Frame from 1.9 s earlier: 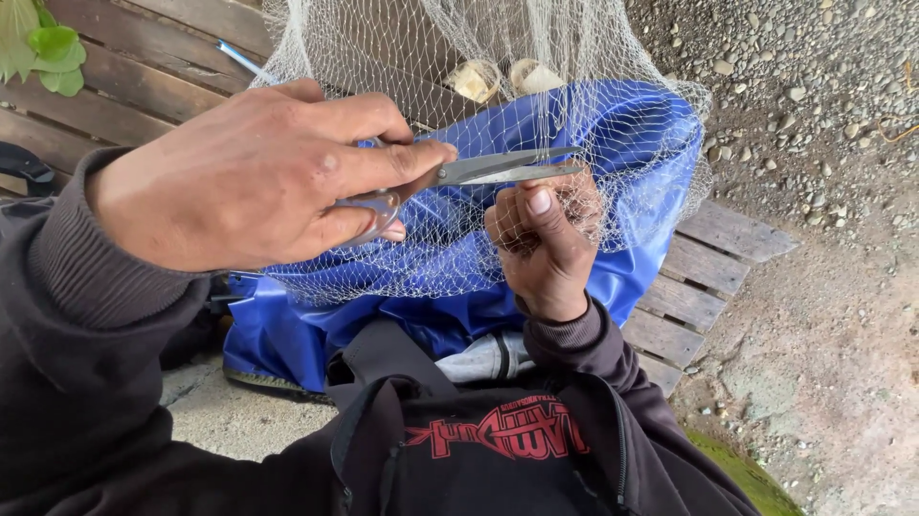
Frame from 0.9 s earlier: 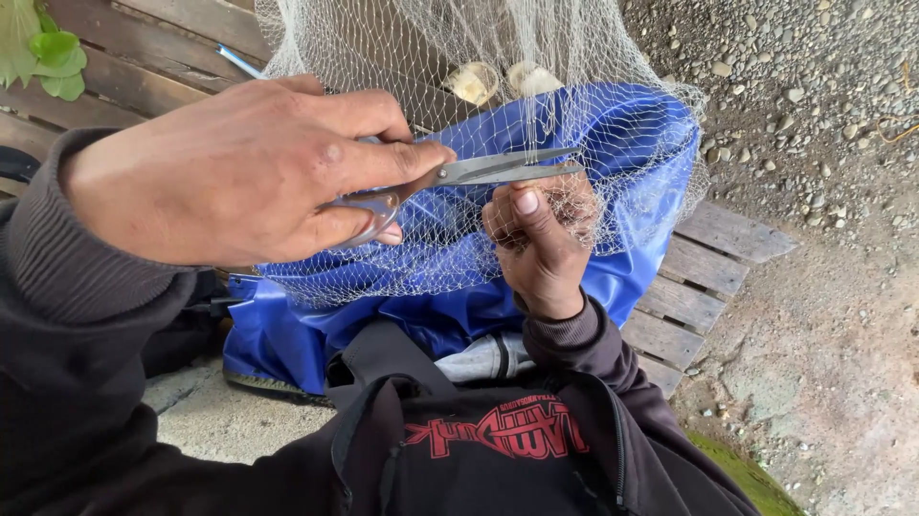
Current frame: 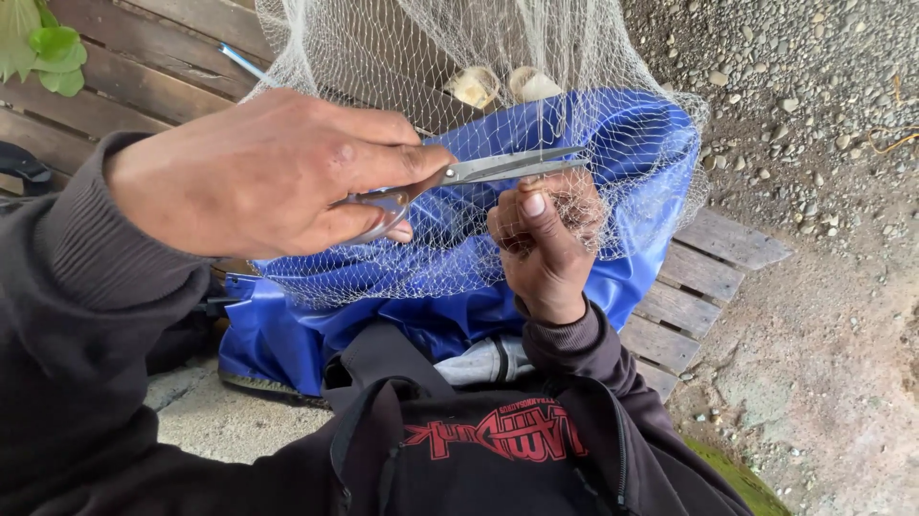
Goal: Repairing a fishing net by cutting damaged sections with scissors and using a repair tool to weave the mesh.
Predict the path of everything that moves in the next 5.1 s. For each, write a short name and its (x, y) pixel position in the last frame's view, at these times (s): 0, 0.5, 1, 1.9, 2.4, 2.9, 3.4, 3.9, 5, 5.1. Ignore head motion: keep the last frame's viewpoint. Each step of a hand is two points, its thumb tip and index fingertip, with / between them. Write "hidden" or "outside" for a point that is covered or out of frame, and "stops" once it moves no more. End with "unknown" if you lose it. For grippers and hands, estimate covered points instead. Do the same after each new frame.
metal scissors with clear handles: (449, 172) (448, 178) (388, 204) (463, 235) (458, 223) (449, 217) (467, 216) (454, 240) (469, 224) (468, 231)
white mesh fishing net: (474, 139) (465, 137) (463, 128) (448, 129) (443, 132) (443, 132) (456, 133) (448, 127) (435, 125) (437, 126)
left hand: (386, 210)/(447, 153) (376, 208)/(450, 170) (418, 269)/(420, 172) (470, 311)/(489, 223) (437, 292)/(488, 220) (443, 280)/(480, 215) (475, 280)/(494, 215) (476, 306)/(479, 235) (471, 298)/(499, 229) (469, 303)/(499, 236)
right hand: (527, 197)/(523, 195) (535, 192)/(529, 191) (546, 175)/(539, 171) (495, 138)/(480, 108) (504, 138)/(493, 123) (490, 146)/(474, 105) (487, 145)/(488, 90) (498, 46)/(480, 42) (532, 78)/(510, 62) (517, 78)/(504, 63)

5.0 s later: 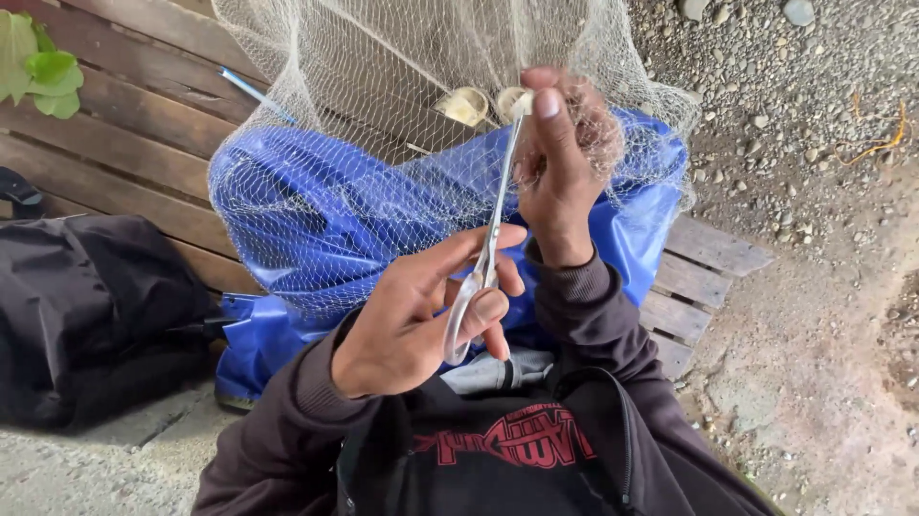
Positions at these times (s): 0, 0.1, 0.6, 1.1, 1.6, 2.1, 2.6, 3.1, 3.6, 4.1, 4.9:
metal scissors with clear handles: (492, 234) (492, 240) (491, 247) (511, 244) (511, 240) (534, 226) (538, 221) (545, 196) (544, 191) stops
white mesh fishing net: (454, 143) (455, 144) (458, 147) (467, 147) (480, 147) (489, 148) (489, 148) (483, 144) (479, 145) (478, 146) (464, 146)
left hand: (499, 301)/(519, 238) (498, 306)/(519, 244) (506, 311)/(518, 250) (525, 312)/(537, 248) (523, 313)/(539, 245) (549, 292)/(557, 230) (552, 290)/(559, 230) (557, 255)/(561, 204) (557, 254)/(560, 205) (543, 258)/(554, 207) (521, 249)/(550, 197)
right hand: (546, 100)/(522, 85) (530, 100)/(516, 86) (544, 102)/(506, 93) (564, 101)/(542, 74) (568, 100)/(558, 106) (588, 103)/(574, 117) (590, 101)/(567, 119) (591, 93)/(584, 102) (572, 108)/(634, 93) (589, 100)/(570, 115) (579, 113)/(632, 85)

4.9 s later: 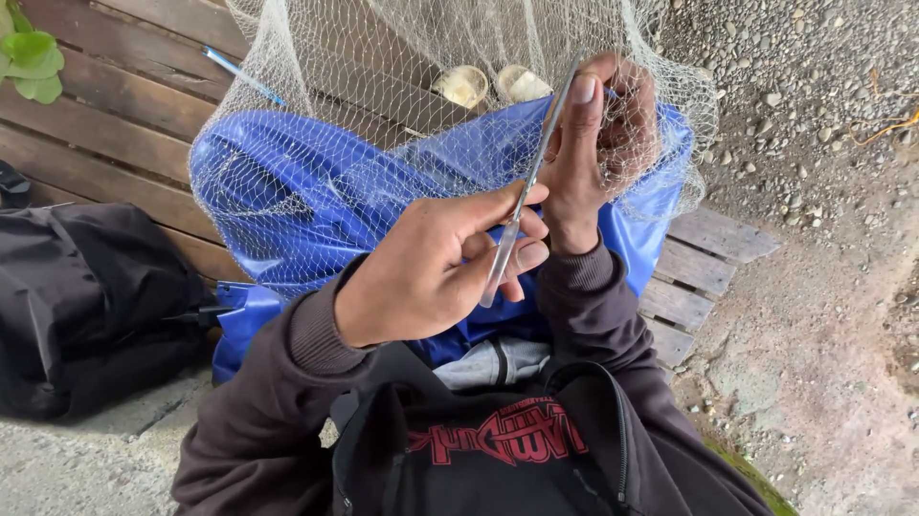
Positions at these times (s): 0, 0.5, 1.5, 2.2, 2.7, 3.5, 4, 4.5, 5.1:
metal scissors with clear handles: (530, 181) (534, 176) (521, 202) (468, 226) (425, 231) (507, 160) (510, 158) (507, 153) (498, 159)
white mesh fishing net: (454, 132) (455, 131) (462, 130) (495, 127) (520, 129) (552, 136) (552, 138) (554, 138) (545, 137)
left hand: (510, 245)/(541, 188) (510, 241)/(545, 171) (508, 287)/(543, 196) (479, 281)/(485, 212) (445, 293)/(436, 204) (439, 124)/(515, 103) (454, 113)/(502, 118) (459, 110)/(482, 121) (444, 135)/(496, 114)
right hand: (575, 96)/(633, 64) (593, 80)/(582, 109) (610, 96)/(600, 66) (614, 136)/(613, 131) (611, 167)/(600, 124) (610, 174)/(594, 168) (614, 170)/(605, 162) (610, 172)/(605, 167) (606, 168)/(597, 173)

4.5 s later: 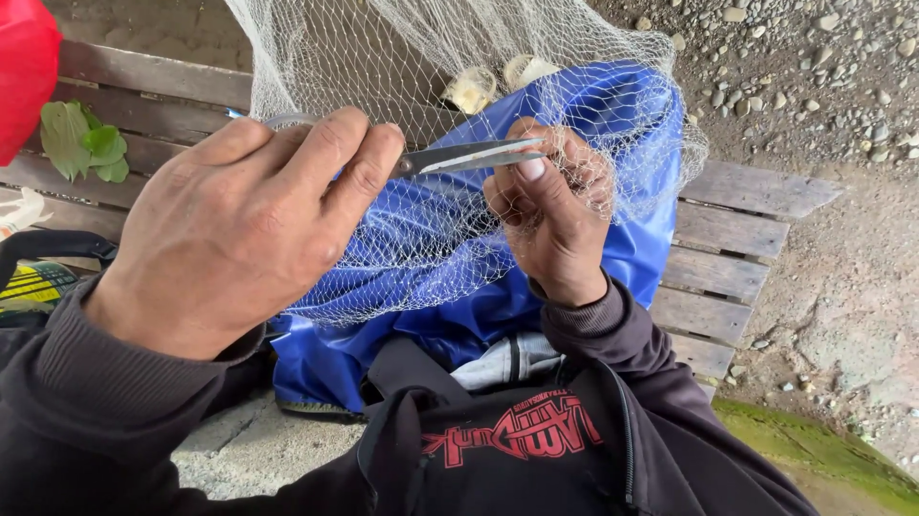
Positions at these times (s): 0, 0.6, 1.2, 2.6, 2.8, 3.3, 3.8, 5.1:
metal scissors with clear handles: (404, 165) (410, 170) (402, 176) (484, 309) (507, 321) (491, 288) (488, 281) (481, 290)
white mesh fishing net: (458, 139) (456, 138) (453, 140) (432, 161) (429, 164) stops
left hand: (343, 135)/(370, 140) (353, 157)/(393, 129) (328, 158)/(385, 144) (494, 383)/(524, 311) (507, 402)/(545, 327) (470, 362)/(535, 296) (466, 359)/(532, 303) (447, 361)/(531, 318)
right hand: (522, 160)/(518, 156) (523, 157)/(518, 163) (525, 149)/(513, 159) (520, 195)/(505, 189) (532, 196)/(518, 193) (533, 195)/(529, 188) (532, 183)/(521, 184) (539, 190)/(528, 199)

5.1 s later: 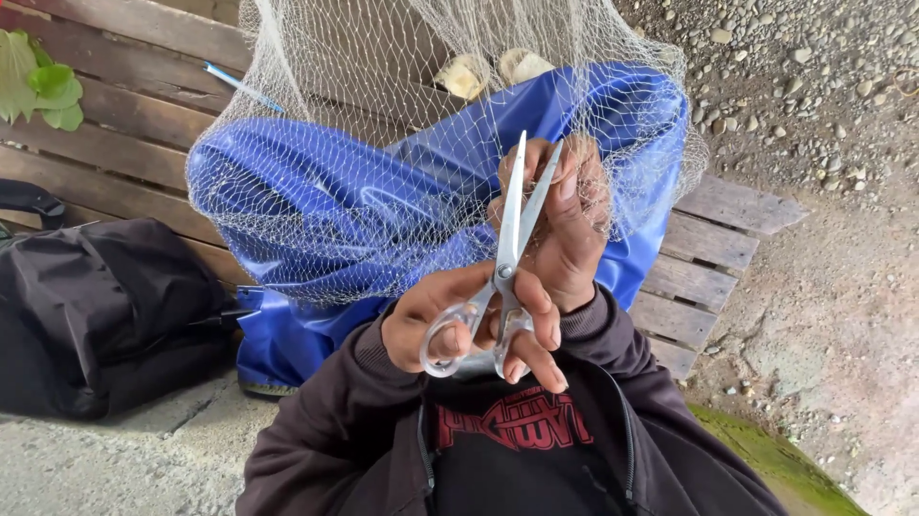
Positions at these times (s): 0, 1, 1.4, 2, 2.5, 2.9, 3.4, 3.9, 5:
metal scissors with clear handles: (504, 272) (492, 271) (492, 268) (489, 264) (484, 262) (488, 261) (468, 296) (445, 175) (441, 176)
white mesh fishing net: (449, 140) (453, 141) (456, 140) (457, 141) (456, 142) (458, 142) (462, 142) (463, 142) (470, 142)
left hand: (467, 342)/(551, 305) (442, 328)/(517, 317) (445, 328)/(522, 307) (444, 323)/(521, 304) (434, 316)/(517, 301) (436, 316)/(517, 304) (446, 367)/(521, 299) (382, 166)/(437, 127) (345, 163)/(434, 129)
right hand: (567, 176)/(553, 185) (569, 160)/(547, 172) (571, 170)/(552, 176) (566, 164)/(548, 173) (574, 163)/(557, 173) (574, 162)/(556, 175) (584, 161)/(571, 166) (573, 169)/(562, 177) (569, 166)/(553, 172)

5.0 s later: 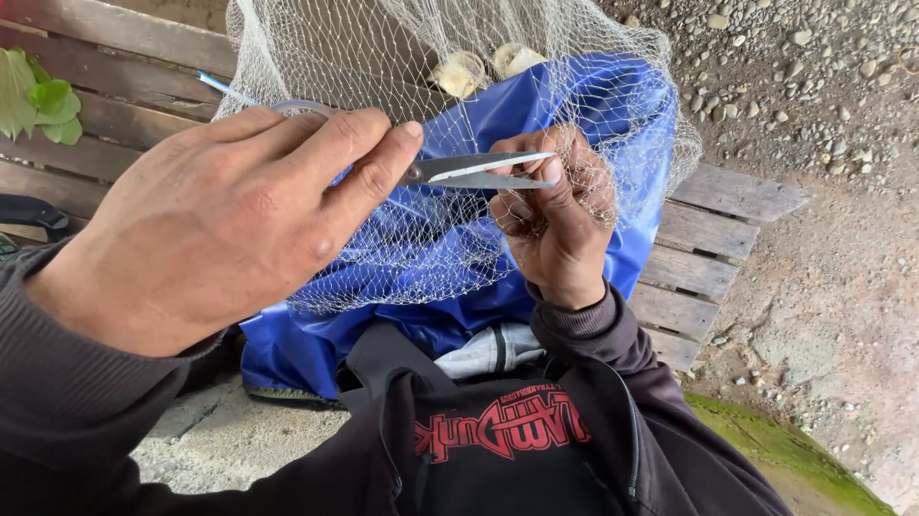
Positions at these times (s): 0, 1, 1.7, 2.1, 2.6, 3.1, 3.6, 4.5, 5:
metal scissors with clear handles: (412, 173) (410, 185) (413, 190) (414, 172) (411, 167) (437, 169) (443, 164) (444, 170) (439, 172)
white mesh fishing net: (444, 139) (446, 139) (447, 136) (447, 138) (450, 137) (451, 140) (460, 139) (466, 141) (469, 142)
left hand: (315, 164)/(402, 127) (361, 217)/(404, 156) (388, 249)/(418, 146) (399, 235)/(417, 140) (405, 248)/(418, 134) (412, 219)/(437, 135) (402, 152)/(445, 125) (404, 172)/(437, 135) (403, 213)/(433, 146)
right hand: (544, 159)/(529, 166) (536, 156)/(525, 168) (550, 157)/(533, 155) (536, 172)/(541, 163) (517, 180)/(514, 140) (540, 167)/(538, 156) (543, 167)/(527, 139) (539, 168)/(534, 148) (543, 160)/(539, 150)

